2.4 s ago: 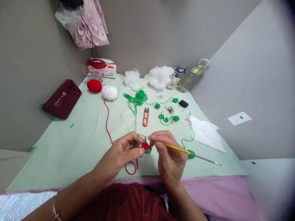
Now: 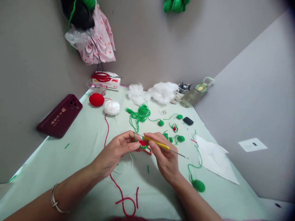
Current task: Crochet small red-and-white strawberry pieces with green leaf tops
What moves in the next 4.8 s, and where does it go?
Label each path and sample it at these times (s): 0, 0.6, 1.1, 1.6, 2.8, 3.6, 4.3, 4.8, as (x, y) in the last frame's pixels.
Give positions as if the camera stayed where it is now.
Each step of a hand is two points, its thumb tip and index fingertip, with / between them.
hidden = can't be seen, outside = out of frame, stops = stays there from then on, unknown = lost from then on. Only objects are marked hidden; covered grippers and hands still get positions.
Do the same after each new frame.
yellow-handled crochet hook: (158, 144) (154, 143) (154, 145) (153, 146) (151, 140) (150, 141) (150, 138) (155, 135)
left hand: (142, 141)/(141, 142) (141, 140)/(136, 140) (139, 138)/(133, 139) (142, 143)/(138, 144) (134, 143)/(134, 143) (130, 128)/(124, 142) (128, 129)/(122, 136) (126, 129)/(125, 127)
right hand: (149, 142)/(143, 135) (142, 141)/(143, 139) (140, 143)/(143, 143) (139, 147)/(141, 146) (142, 142)/(146, 142) (143, 143)/(147, 145) (142, 140)/(147, 142) (145, 135)/(147, 136)

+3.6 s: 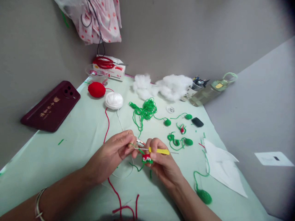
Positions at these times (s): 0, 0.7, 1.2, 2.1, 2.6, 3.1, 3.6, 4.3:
yellow-handled crochet hook: (159, 151) (158, 145) (164, 143) (163, 157) (169, 156) (180, 179) (194, 215) outside
red, white and green crochet piece: (147, 158) (146, 151) (150, 147) (144, 147) (147, 152) (149, 165) (155, 189) (159, 202)
left hand: (134, 131)/(126, 149) (131, 131)/(123, 139) (129, 132)/(128, 130) (141, 149)/(142, 146) (145, 146)/(148, 150) (149, 165)/(144, 164) (156, 191)/(147, 194) (142, 161)/(135, 182)
right hand: (150, 154)/(154, 154) (149, 147)/(153, 148) (152, 142)/(154, 142) (145, 147)/(145, 146) (151, 153)/(152, 151) (151, 172)/(159, 167) (161, 192)/(165, 192) (167, 205)/(175, 203)

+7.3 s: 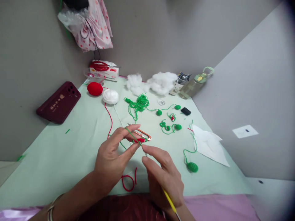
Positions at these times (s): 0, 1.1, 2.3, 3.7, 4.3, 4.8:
yellow-handled crochet hook: (169, 200) (179, 186) (167, 184) (185, 166) (185, 175) (183, 184)
left hand: (138, 141)/(139, 126) (140, 141)/(140, 129) (142, 140)/(139, 128) (143, 147)/(146, 131) (144, 145)/(145, 128) (144, 141)/(146, 129)
right hand: (149, 164)/(140, 159) (155, 161)/(145, 160) (148, 158)/(138, 153) (161, 156)/(154, 153) (158, 160)/(151, 156) (156, 164)/(150, 157)

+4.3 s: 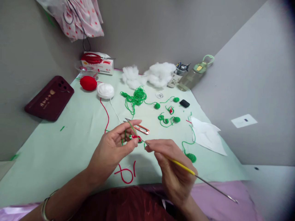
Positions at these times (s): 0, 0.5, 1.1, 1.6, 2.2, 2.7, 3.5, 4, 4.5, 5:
yellow-handled crochet hook: (183, 166) (180, 175) (177, 149) (172, 141) (173, 143) (179, 150) (186, 157) (183, 156) (179, 156) (181, 148)
red, white and green crochet piece: (136, 139) (137, 138) (136, 139) (137, 142) (140, 144) (143, 146) (140, 144) (141, 146) (139, 142) (138, 143)
left hand: (140, 138)/(141, 121) (140, 134)/(142, 122) (137, 141)/(144, 125) (137, 143)/(145, 127) (142, 143)/(147, 131) (145, 143)/(146, 133) (143, 137)/(144, 133) (143, 139)/(143, 135) (142, 137)/(145, 127) (143, 137)/(145, 129)
right hand: (155, 153)/(147, 149) (153, 157)/(146, 149) (159, 142)/(154, 140) (162, 138)/(156, 138) (163, 139)/(158, 139) (160, 141)/(154, 139) (163, 146)/(158, 144) (161, 146)/(155, 144) (157, 146)/(151, 141) (162, 142)/(155, 140)

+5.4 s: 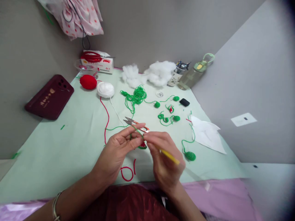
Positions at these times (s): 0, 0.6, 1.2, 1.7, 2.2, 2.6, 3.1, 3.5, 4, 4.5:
yellow-handled crochet hook: (170, 156) (156, 170) (171, 146) (170, 150) (177, 146) (172, 141) (178, 141) (178, 144) (179, 143) (168, 144)
red, white and green crochet piece: (142, 145) (139, 146) (142, 150) (144, 147) (138, 147) (142, 148) (140, 153) (140, 152) (142, 156) (146, 157)
left hand: (145, 135)/(145, 124) (145, 137)/(143, 121) (145, 142)/(146, 126) (146, 138)/(142, 122) (143, 136)/(145, 124) (146, 139)/(143, 122) (145, 142)/(148, 128) (145, 144)/(147, 128) (147, 145)/(149, 130) (150, 149)/(152, 130)
right hand: (148, 144)/(141, 139) (143, 149)/(136, 141) (153, 139)/(147, 138) (149, 141)/(143, 140) (160, 139)/(154, 137) (158, 139)/(152, 138) (169, 138)/(163, 140) (167, 140)/(161, 141) (166, 140)/(160, 141) (157, 141)/(151, 141)

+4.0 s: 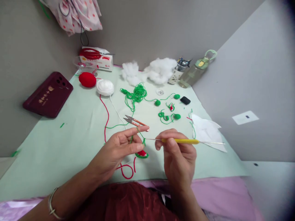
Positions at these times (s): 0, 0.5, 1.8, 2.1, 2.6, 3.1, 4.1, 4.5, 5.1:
yellow-handled crochet hook: (180, 141) (170, 142) (176, 150) (181, 138) (177, 153) (201, 128) (169, 131) (180, 126) (164, 109)
red, white and green crochet piece: (142, 154) (146, 155) (143, 148) (140, 149) (143, 152) (141, 152) (140, 154) (140, 155) (135, 146)
left hand: (148, 143)/(150, 127) (151, 147)/(152, 128) (147, 137)/(149, 125) (143, 139)/(147, 127) (148, 140)/(146, 133) (146, 139)/(139, 137) (146, 144)/(138, 142) (146, 145)/(137, 144) (145, 137)/(139, 140)
right hand: (167, 138)/(161, 139) (158, 139)/(152, 139) (156, 141)/(151, 137) (170, 135)/(164, 136) (156, 138)/(152, 134) (189, 124)/(181, 127) (156, 139)/(151, 134) (163, 129)/(164, 137) (156, 117)/(162, 129)

